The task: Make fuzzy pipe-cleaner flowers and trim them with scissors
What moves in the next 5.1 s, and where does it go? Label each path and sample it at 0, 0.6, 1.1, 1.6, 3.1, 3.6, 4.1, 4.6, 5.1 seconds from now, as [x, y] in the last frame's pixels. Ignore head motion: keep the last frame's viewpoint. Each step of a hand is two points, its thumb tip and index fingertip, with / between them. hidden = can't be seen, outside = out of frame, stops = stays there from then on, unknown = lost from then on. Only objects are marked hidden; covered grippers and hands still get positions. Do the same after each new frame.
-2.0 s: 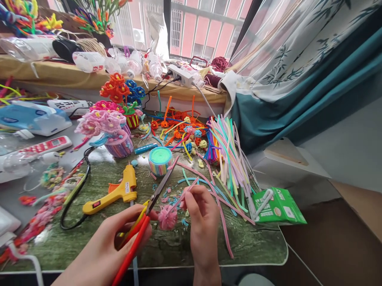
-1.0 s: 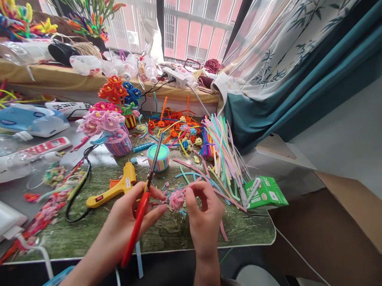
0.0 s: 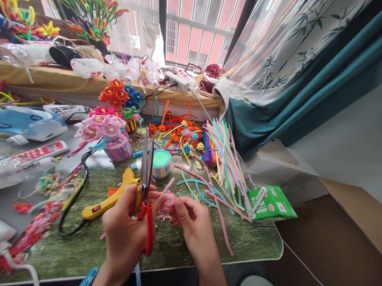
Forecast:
scissors with red and yellow handles: [144, 199] [138, 199] [141, 190] [144, 186] [142, 201] [134, 186] [123, 183] [108, 179] [108, 178]
pink pipe-cleaner flower with stem: [168, 203] [166, 190] [170, 188] [169, 186] [173, 192] [170, 196] [165, 196] stops
left hand: [165, 194]/[154, 192] [159, 191]/[150, 189] [167, 189]/[155, 190] [163, 185]/[154, 185] [162, 193]/[151, 190] [170, 193]/[156, 191] [156, 189]/[148, 186] [147, 181]/[137, 182] [146, 180]/[136, 181]
right hand: [171, 196]/[163, 209] [158, 193]/[159, 191] [168, 192]/[171, 187] [165, 191]/[169, 185] [164, 195]/[166, 191] [159, 203]/[165, 195] [155, 202]/[160, 195] stops

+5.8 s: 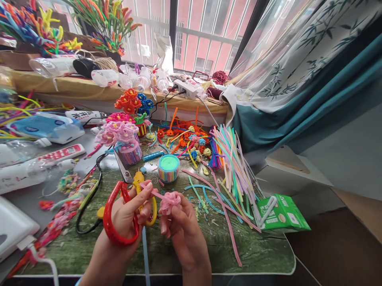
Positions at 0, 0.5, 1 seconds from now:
scissors with red and yellow handles: [129, 187] [136, 178] hidden
pink pipe-cleaner flower with stem: [170, 203] [172, 202] [167, 233]
right hand: [172, 206]/[167, 202] [176, 207]/[163, 208] [186, 223]/[155, 213]

